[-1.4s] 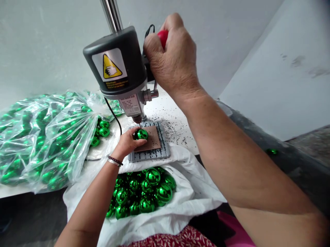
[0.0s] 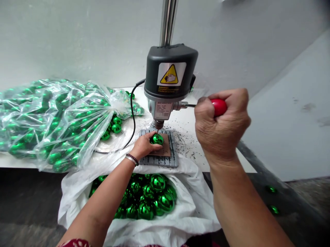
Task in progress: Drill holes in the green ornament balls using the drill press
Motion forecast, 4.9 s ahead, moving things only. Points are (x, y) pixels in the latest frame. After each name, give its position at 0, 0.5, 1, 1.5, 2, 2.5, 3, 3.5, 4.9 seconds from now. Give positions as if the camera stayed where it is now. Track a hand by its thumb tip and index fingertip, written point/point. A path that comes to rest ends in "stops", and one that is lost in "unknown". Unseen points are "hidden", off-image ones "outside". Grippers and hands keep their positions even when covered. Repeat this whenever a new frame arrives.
drill press lever with red knob: (217, 107) (213, 118) (208, 127) (218, 75) (218, 70) (220, 69) (219, 68) (212, 59) (213, 59)
shiny green ornament ball: hidden hidden hidden hidden hidden (121, 131) (138, 139) (149, 138) (156, 140)
left hand: (161, 147)/(158, 133) (162, 147)/(158, 134) (161, 147)/(157, 133) (160, 148)/(157, 136) (124, 138)/(123, 132) (125, 134)/(121, 127) (139, 138)/(139, 135) (154, 141)/(150, 132) (161, 146)/(157, 134)
right hand: (206, 98)/(210, 102) (202, 109)/(206, 112) (197, 119)/(200, 121) (202, 72)/(206, 80) (207, 63)/(207, 71) (208, 62)/(205, 70) (206, 62)/(209, 69) (201, 55)/(206, 62) (206, 52)/(207, 57)

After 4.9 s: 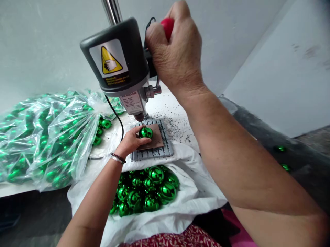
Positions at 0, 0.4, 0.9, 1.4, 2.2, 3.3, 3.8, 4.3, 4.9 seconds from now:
drill press lever with red knob: (166, 29) (168, 30) (176, 48) (182, 90) (180, 103) (179, 49) (177, 50) (177, 51) (174, 50)
shiny green ornament ball: (146, 134) (146, 134) (147, 134) (148, 134) (147, 134) (136, 156) hidden hidden hidden
shiny green ornament ball: hidden hidden hidden hidden hidden hidden hidden (110, 141) (137, 134)
left hand: (151, 140)/(146, 127) (152, 140)/(148, 128) (152, 140)/(150, 131) (152, 141)/(148, 128) (152, 141)/(149, 130) (135, 161)/(136, 143) (100, 143)/(96, 137) (105, 140)/(112, 138) (142, 133)/(140, 131)
right hand: (155, 23)/(159, 29) (153, 29)/(166, 33) (164, 49)/(168, 55) (168, 85)/(170, 90) (168, 101)/(169, 102) (163, 50)/(167, 55) (161, 50)/(169, 61) (161, 45)/(165, 54) (154, 47)/(169, 51)

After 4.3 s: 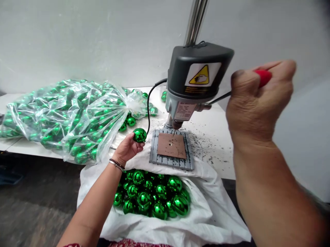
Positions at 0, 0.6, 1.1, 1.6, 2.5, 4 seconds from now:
drill press lever with red knob: (261, 78) (260, 77) (252, 57) (252, 57) (257, 62) (236, 134)
shiny green ornament ball: (140, 136) (164, 138) (168, 138) (167, 138) (172, 141) (172, 141)
left hand: (138, 133)/(141, 134) (170, 139)/(166, 136) (173, 141)/(169, 136) (173, 142)/(169, 135) (178, 147)/(174, 136) (176, 147)/(173, 136)
right hand: (246, 70)/(244, 78) (238, 69)/(256, 76) (236, 52)/(252, 60) (237, 49)/(253, 58) (239, 56)/(255, 65) (223, 126)/(223, 127)

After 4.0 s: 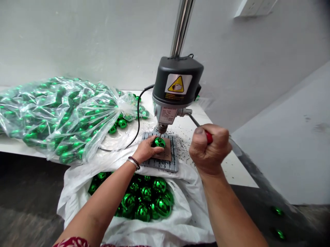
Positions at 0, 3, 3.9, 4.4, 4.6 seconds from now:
drill press lever with red knob: (207, 137) (228, 96) (226, 97) (225, 95) (224, 95)
shiny green ornament ball: hidden hidden (108, 145) (146, 146) (148, 143)
clear plastic bag of green balls: (62, 119) (70, 115) (67, 114) stops
left hand: (162, 149)/(161, 139) (88, 146)/(89, 139) (111, 144)/(110, 139) (149, 149)/(144, 142) (151, 145)/(149, 139)
right hand: (197, 130)/(197, 131) (209, 88)/(218, 88) (210, 89)/(211, 90) (209, 88)/(215, 93) (210, 85)/(214, 91)

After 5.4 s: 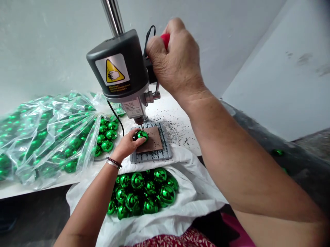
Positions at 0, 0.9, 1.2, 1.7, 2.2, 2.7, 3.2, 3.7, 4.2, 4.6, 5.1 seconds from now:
drill press lever with red knob: (165, 42) (166, 43) (167, 46) (175, 92) (176, 107) (174, 123) (178, 65) (177, 68) (178, 71) (175, 70) (173, 71)
shiny green ornament ball: (141, 137) (146, 135) (146, 136) (147, 137) (147, 137) (148, 136) (144, 144) (152, 203) stops
shiny green ornament ball: hidden hidden hidden hidden hidden hidden hidden (101, 149) (102, 151) (124, 144) (138, 138)
left hand: (145, 139)/(143, 131) (151, 140)/(147, 128) (151, 141)/(147, 129) (151, 142)/(148, 131) (152, 142)/(148, 130) (152, 142)/(147, 130) (148, 154)/(146, 137) (111, 146)/(105, 142) (111, 145)/(113, 138) (133, 141)/(131, 136) (145, 138)/(141, 132)
right hand: (151, 36)/(162, 43) (151, 39)/(164, 46) (152, 45)/(163, 49) (162, 90)/(164, 96) (161, 96)/(167, 109) (164, 118)/(166, 122) (157, 56)/(165, 68) (154, 55)/(166, 72) (159, 64)/(164, 73) (157, 61)/(165, 73) (152, 62)/(167, 72)

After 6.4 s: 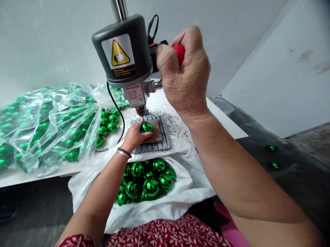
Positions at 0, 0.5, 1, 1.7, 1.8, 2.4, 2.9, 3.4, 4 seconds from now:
drill press lever with red knob: (177, 54) (180, 78) (180, 94) (179, 57) (180, 56) (183, 58) (178, 62) stops
shiny green ornament ball: (146, 128) (147, 129) (148, 129) (146, 131) (144, 137) (157, 172) stops
shiny green ornament ball: hidden hidden hidden hidden hidden (116, 128) (111, 128) (138, 130) (144, 128)
left hand: (151, 133)/(146, 124) (152, 134)/(145, 122) (152, 134)/(147, 123) (151, 137)/(147, 125) (147, 146)/(146, 132) (120, 128)/(118, 123) (110, 126)/(113, 125) (141, 130)/(142, 127) (149, 131)/(147, 124)
right hand: (156, 48)/(175, 54) (164, 69)/(171, 78) (168, 90)/(170, 94) (162, 53)/(169, 66) (162, 49)/(170, 58) (166, 55)/(171, 60) (160, 56)/(169, 64) (161, 51)/(168, 63) (160, 51)/(169, 63)

